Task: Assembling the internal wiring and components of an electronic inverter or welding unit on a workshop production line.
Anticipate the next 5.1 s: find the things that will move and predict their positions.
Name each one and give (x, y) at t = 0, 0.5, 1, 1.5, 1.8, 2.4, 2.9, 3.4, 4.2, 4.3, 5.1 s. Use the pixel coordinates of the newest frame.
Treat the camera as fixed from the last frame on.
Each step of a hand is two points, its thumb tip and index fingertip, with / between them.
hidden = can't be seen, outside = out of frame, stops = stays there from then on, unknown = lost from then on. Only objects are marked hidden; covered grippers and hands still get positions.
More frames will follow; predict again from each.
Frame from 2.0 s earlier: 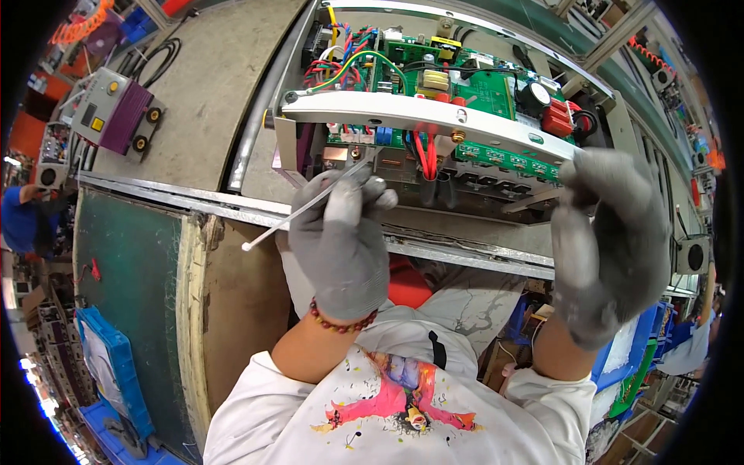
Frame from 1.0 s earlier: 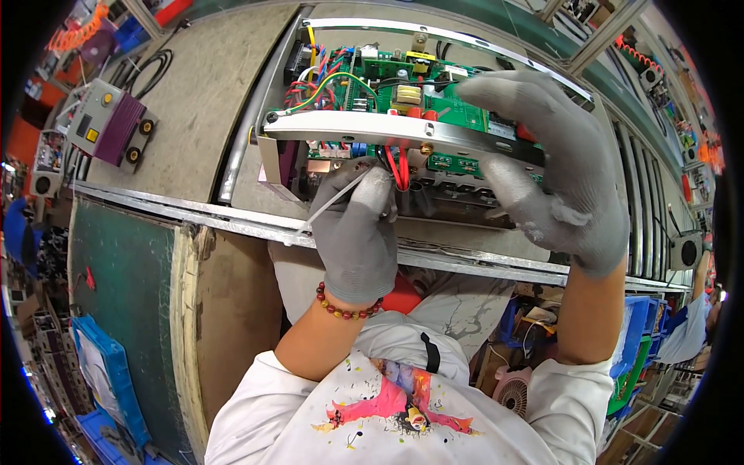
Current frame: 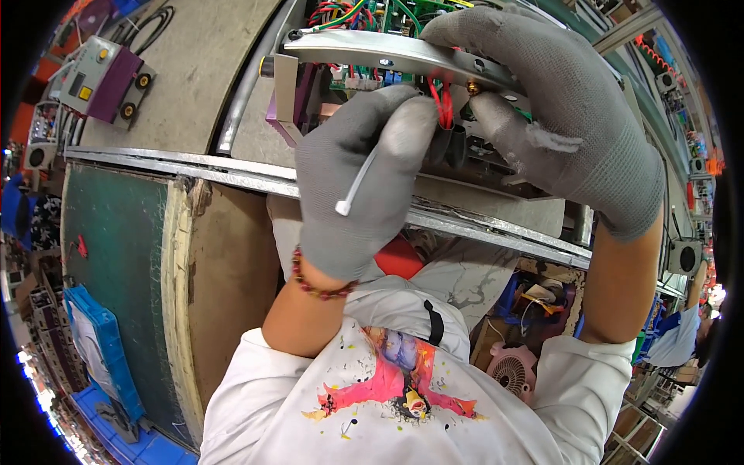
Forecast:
white cable tie: (372, 158) (373, 149) (380, 125) (387, 100) (386, 97) hidden hidden (445, 162) (427, 139) (426, 139) (433, 147)
left hand: (420, 109)/(405, 94) (406, 96)/(385, 77) (460, 177)/(451, 136) (384, 110)/(385, 92) (379, 110)/(368, 86) (435, 142)/(412, 108) (454, 130)/(449, 118) (418, 144)/(408, 127) (412, 163)/(400, 118) (411, 161)/(398, 113) (415, 166)/(402, 102)
right hand: (490, 93)/(445, 43) (503, 107)/(468, 64) (498, 54)/(435, 15) (522, 118)/(511, 88) (505, 100)/(489, 79) (471, 89)/(463, 64) (523, 58)/outside (461, 160)/(467, 137) (453, 169)/(443, 138) (457, 167)/(448, 134) (447, 162)/(447, 136)

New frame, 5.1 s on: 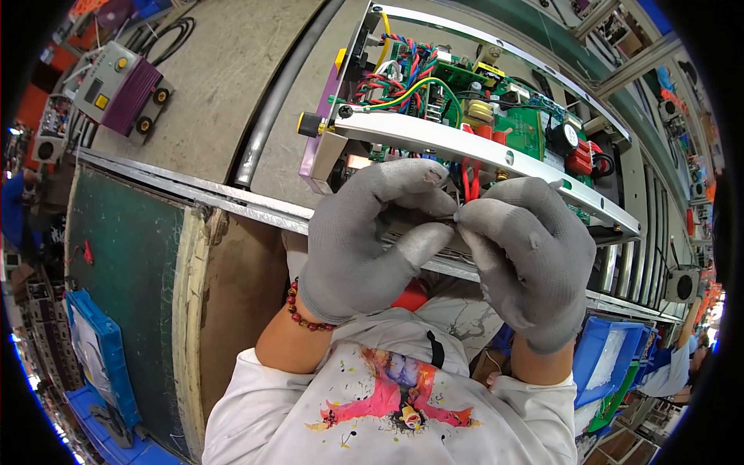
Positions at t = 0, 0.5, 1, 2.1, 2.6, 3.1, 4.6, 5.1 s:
white cable tie: (456, 216) (483, 200) (524, 207) (543, 224) (539, 226) (585, 250) stops
white cable tie: hidden hidden hidden hidden hidden hidden (515, 270) (496, 313)
left hand: (439, 234)/(434, 176) (461, 258)/(444, 202) (447, 207)/(490, 122) (497, 188)/(521, 140) (483, 188)/(509, 135) (416, 208)/(389, 155) (423, 203)/(408, 181) (450, 314)/(441, 314)
right hand: (468, 232)/(472, 215) (458, 251)/(472, 208) (512, 195)/(526, 189) (535, 214)/(535, 214) (530, 215)/(541, 220) (473, 335)/(484, 316) (499, 266)/(500, 250) (478, 311)/(486, 296)

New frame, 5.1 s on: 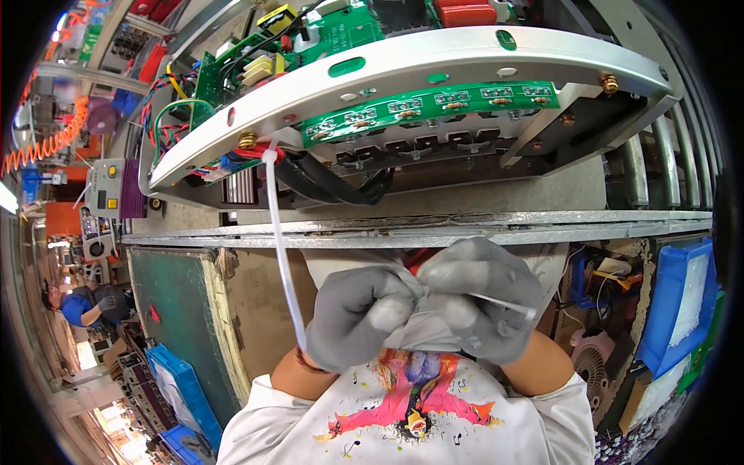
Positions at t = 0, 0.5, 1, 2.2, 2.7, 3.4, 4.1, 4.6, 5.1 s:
white cable tie: (474, 295) (460, 272) (475, 255) (432, 205) (473, 176) (471, 166) (401, 159) (399, 162) (377, 174)
left hand: (404, 307)/(407, 305) (383, 282)/(393, 284) (413, 280)/(407, 255) (376, 216)/(366, 168) (382, 190)/(392, 172) (384, 190)/(397, 168) (390, 193)/(398, 174) (390, 177)/(394, 160) (382, 209)/(380, 194)
right hand: (437, 299)/(430, 279) (427, 277)/(424, 257) (446, 254)/(435, 236) (407, 210)/(415, 180) (434, 173)/(462, 137) (433, 175)/(465, 135) (413, 177)/(444, 158) (419, 178)/(441, 153) (382, 199)/(377, 184)

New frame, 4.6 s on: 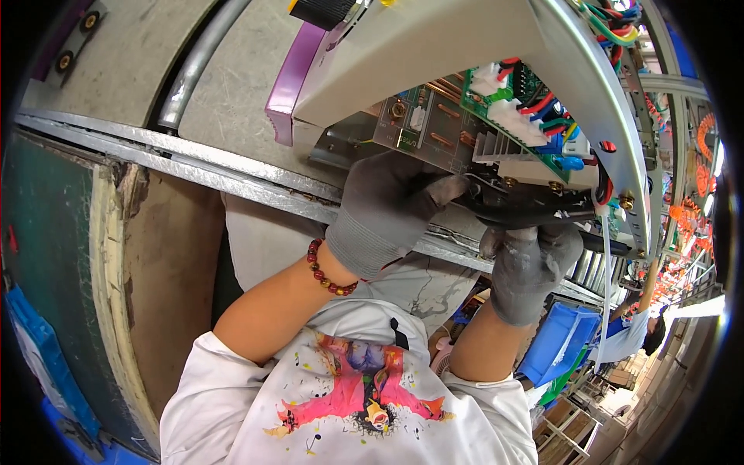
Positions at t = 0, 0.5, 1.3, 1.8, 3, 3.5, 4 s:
white cable tie: (477, 180) (453, 179) (447, 196) (442, 207) (447, 205) (448, 203) hidden
left hand: (458, 187)/(458, 169) (416, 205)/(426, 191) (409, 212)/(415, 212) (411, 208)/(426, 202) (423, 200)/(444, 167) (420, 198)/(449, 161) (424, 202)/(448, 180)
right hand: (513, 217)/(515, 197) (461, 211)/(487, 204) (442, 215)/(459, 202) (435, 222)/(449, 203) (433, 214)/(451, 210) (443, 217)/(461, 214) (439, 215)/(455, 206)

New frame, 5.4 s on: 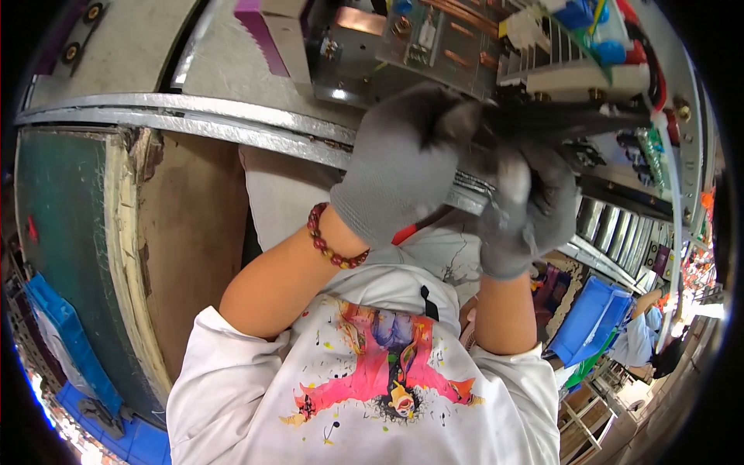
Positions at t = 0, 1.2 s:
left hand: (469, 110)/(458, 119) (460, 114)/(473, 122)
right hand: (502, 147)/(518, 140) (457, 147)/(456, 128)

